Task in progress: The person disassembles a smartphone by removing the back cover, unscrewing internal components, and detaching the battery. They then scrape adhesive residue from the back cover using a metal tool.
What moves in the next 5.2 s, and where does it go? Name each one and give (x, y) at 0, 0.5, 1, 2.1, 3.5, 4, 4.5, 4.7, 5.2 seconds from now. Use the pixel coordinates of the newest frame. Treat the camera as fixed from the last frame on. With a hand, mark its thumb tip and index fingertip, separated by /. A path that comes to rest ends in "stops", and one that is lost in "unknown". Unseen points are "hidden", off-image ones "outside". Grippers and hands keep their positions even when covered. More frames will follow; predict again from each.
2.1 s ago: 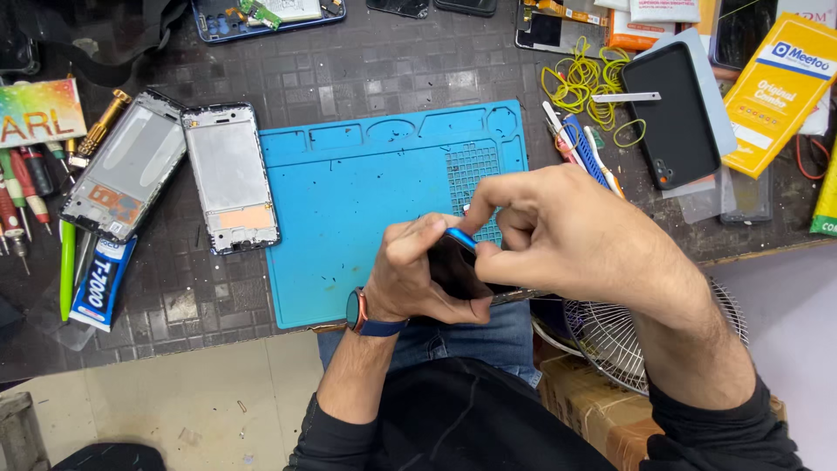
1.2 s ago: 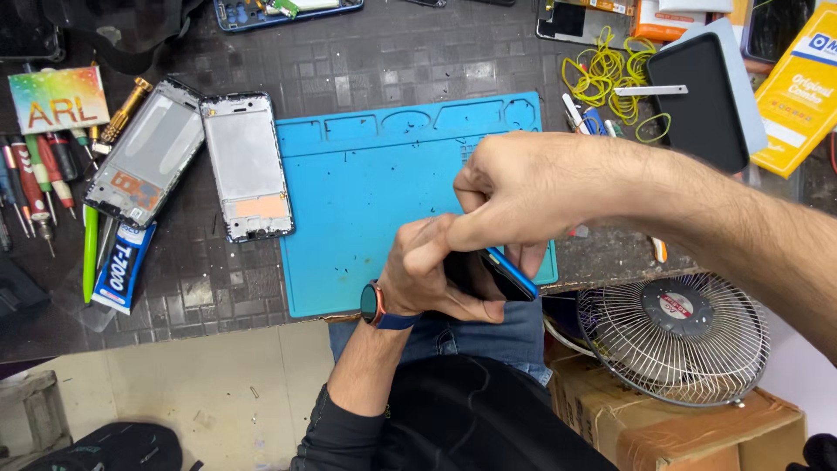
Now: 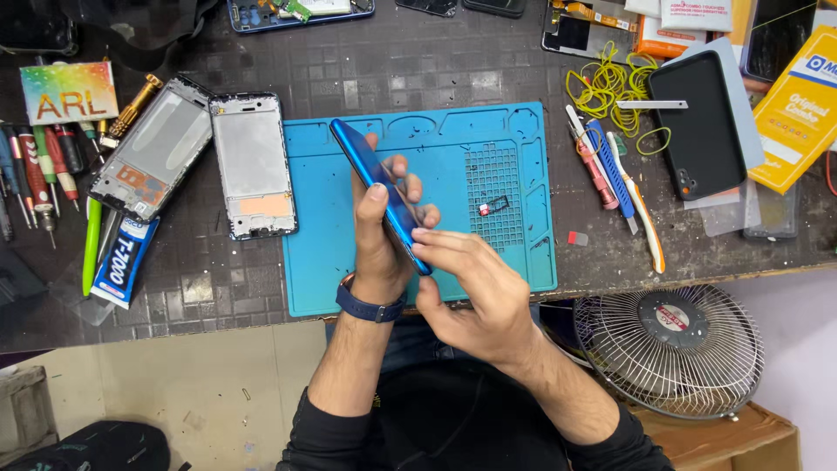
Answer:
smartphone body with battery: (377, 199) (379, 198) (370, 196) (371, 202) (378, 206) (366, 208) (363, 207) (359, 209) (357, 211)
blue phone back cover: (382, 194) (384, 195) (379, 191) (386, 193) (437, 168) (486, 139) (479, 149) stops
black SIM tray: (497, 204) (497, 204) (497, 204) (497, 204) (497, 204) (497, 204) (497, 204) (497, 204) (493, 186)
left hand: (379, 188)/(373, 137) (388, 188)/(366, 139) (367, 182)/(373, 134) (364, 183)/(383, 132) (363, 184)/(392, 178) (345, 185)/(364, 130) (342, 186)/(363, 129) (338, 191)/(358, 132) (330, 196)/(355, 129)
right hand: (427, 273)/(422, 243) (434, 270)/(426, 242) (423, 268)/(424, 244) (434, 265)/(432, 242) (480, 219)/(488, 207) (550, 157)/(544, 151) (543, 155)/(557, 125) (507, 195)/(505, 170) (487, 224)/(488, 210)

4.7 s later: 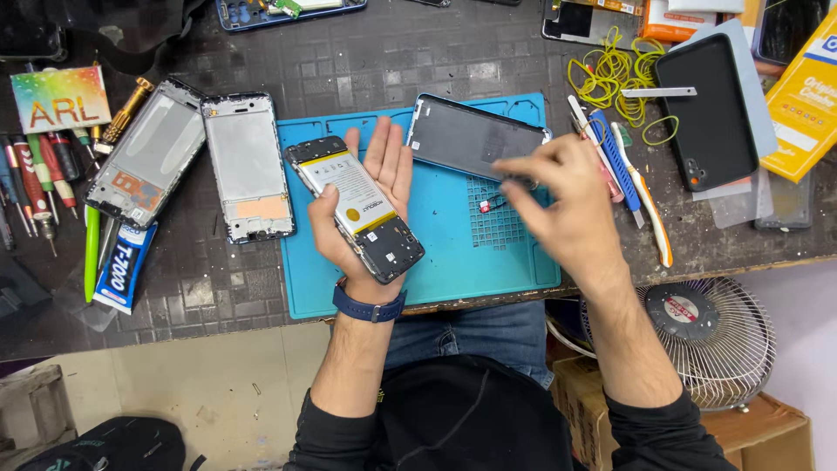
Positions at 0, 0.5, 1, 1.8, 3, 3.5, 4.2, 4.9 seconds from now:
smartphone body with battery: (356, 207) (353, 209) (353, 210) (359, 211) (432, 251) (443, 242) (443, 238) (432, 242)
black SIM tray: (497, 200) (493, 182) (489, 162) (500, 156) stops
pink-red precision screwdriver: (605, 174) (605, 174) (605, 174) (605, 174) (605, 174) (598, 169) (648, 214) (682, 242)
left hand: (332, 190)/(353, 127) (323, 195)/(350, 125) (317, 196)/(352, 122) (327, 200)/(367, 118) (379, 230)/(391, 221) (424, 295)/(416, 208) (422, 280)/(412, 213) (493, 234)/(488, 226)
right hand: (508, 190)/(505, 164) (488, 220)/(488, 206) (495, 176)/(490, 154) (515, 164)/(507, 156) (487, 236)/(505, 210) (603, 200)/(626, 198) (667, 201)/(689, 206) (673, 227)/(735, 224)

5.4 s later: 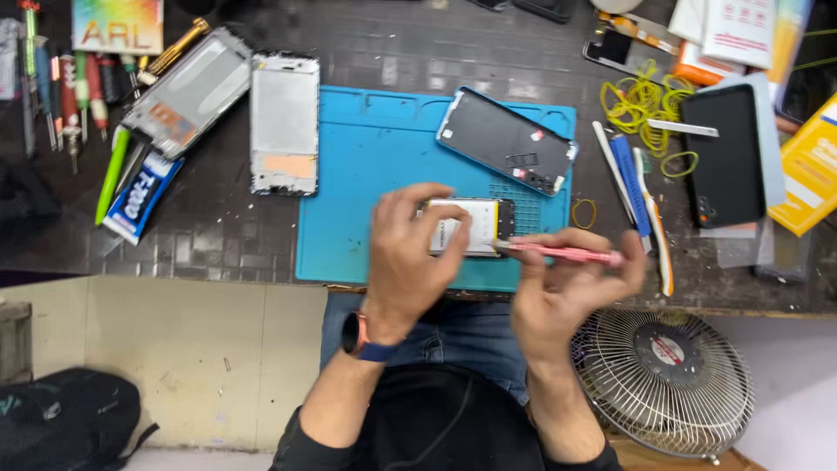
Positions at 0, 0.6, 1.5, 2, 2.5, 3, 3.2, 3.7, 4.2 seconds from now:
pink-red precision screwdriver: (560, 251) (410, 224) (410, 207) (426, 213) (426, 207) (430, 211) (428, 207) (438, 201) (423, 201)
left hand: (463, 224)/(457, 215) (360, 203)/(361, 207) (369, 208)/(373, 211) (364, 209)/(362, 202) (386, 411)/(390, 409) (356, 358)/(360, 348) (296, 326)/(292, 310) (264, 294)/(234, 274) (393, 223)/(383, 200)
right hand: (527, 247)/(618, 237) (426, 233)/(447, 200) (425, 245)/(418, 229) (424, 246)/(437, 233) (423, 242)/(442, 223) (430, 236)/(442, 213) (432, 242)/(446, 213) (426, 240)/(441, 210) (430, 238)/(453, 214)

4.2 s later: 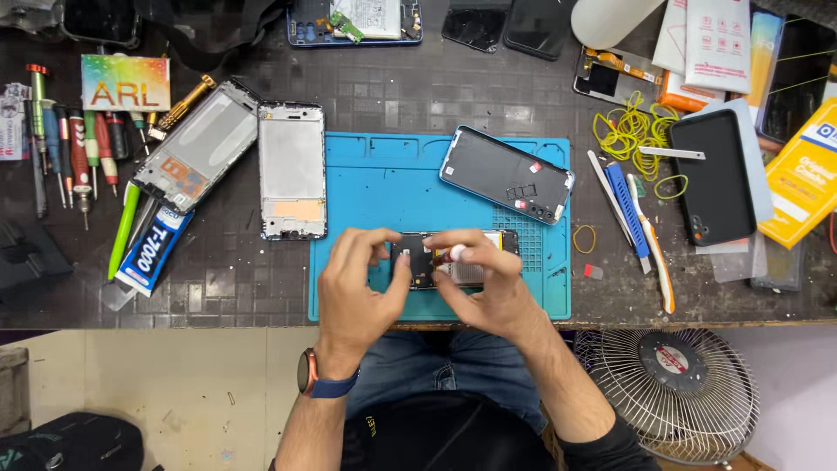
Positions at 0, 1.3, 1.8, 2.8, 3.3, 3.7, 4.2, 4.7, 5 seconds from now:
pink-red precision screwdriver: (449, 254) (454, 238) (446, 238) (452, 234) (455, 229) (457, 232) (466, 223) (444, 244) (439, 246)
left hand: (402, 258)/(393, 236) (408, 252)/(407, 236) (409, 253)/(408, 238) (410, 253)/(409, 238) (411, 258)/(408, 243) (412, 259)/(408, 241) (401, 250)/(400, 235) (392, 246)/(391, 230) (392, 246)/(389, 229)
right hand: (439, 272)/(464, 251) (438, 249)/(465, 233) (438, 256)/(460, 233) (434, 254)/(462, 224) (447, 244)/(471, 216) (443, 248)/(483, 216) (445, 239)/(489, 214) (428, 259)/(459, 225) (424, 266)/(448, 233)

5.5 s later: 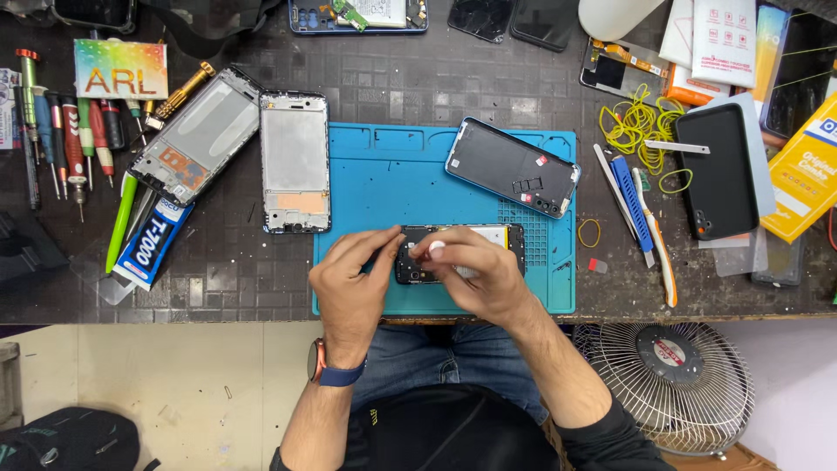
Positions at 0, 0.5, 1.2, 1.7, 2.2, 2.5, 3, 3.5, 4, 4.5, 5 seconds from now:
pink-red precision screwdriver: (430, 251) (429, 259) (424, 264) (424, 269) (429, 255) (424, 255) (425, 258) (430, 257) (433, 254) (466, 237) (447, 241)
left hand: (395, 240)/(394, 226) (394, 242)/(393, 226) (396, 242)/(397, 228) (399, 243)/(398, 227) (398, 241)/(400, 224) (399, 242)/(399, 223) (397, 242)/(397, 224) (397, 242)/(396, 226) (399, 243)/(398, 225) (408, 254)/(410, 237) (395, 239)/(391, 228)
right hand: (424, 268)/(433, 249) (422, 270)/(434, 249) (419, 276)/(427, 262) (411, 282)/(423, 262) (421, 274)/(433, 251) (420, 271)/(430, 248) (415, 281)/(431, 256) (413, 276)/(433, 252) (420, 271)/(447, 240) (440, 247)/(497, 224) (424, 251)/(466, 232)

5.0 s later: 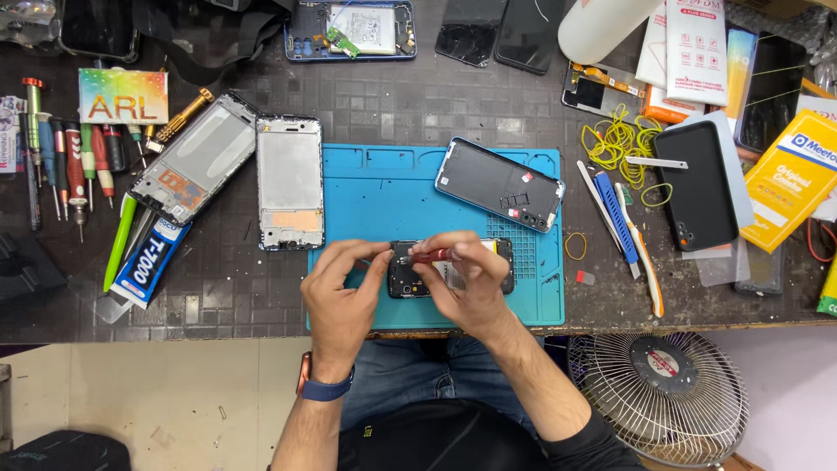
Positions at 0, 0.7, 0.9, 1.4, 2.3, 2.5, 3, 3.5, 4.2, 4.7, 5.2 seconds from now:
pink-red precision screwdriver: (437, 255) (399, 257) (409, 259) (406, 252) (413, 253) (417, 249) (414, 248) (455, 234) (456, 279) (457, 286) (448, 304)
left hand: (387, 254)/(383, 244) (384, 255)/(379, 243) (379, 255)/(375, 244) (378, 257)/(373, 246) (376, 256)/(373, 246) (377, 256)/(372, 246) (380, 257)/(376, 245) (393, 263)/(392, 247) (393, 258)/(391, 248) (394, 257)/(390, 247) (462, 196)/(464, 186)
right hand: (416, 266)/(454, 246) (399, 270)/(400, 250) (404, 273)/(411, 254) (400, 271)/(414, 242) (404, 270)/(423, 242) (407, 266)/(425, 239) (404, 272)/(421, 241) (430, 250)/(480, 221) (440, 293)/(477, 259) (439, 298)/(470, 276) (440, 309)/(450, 308)

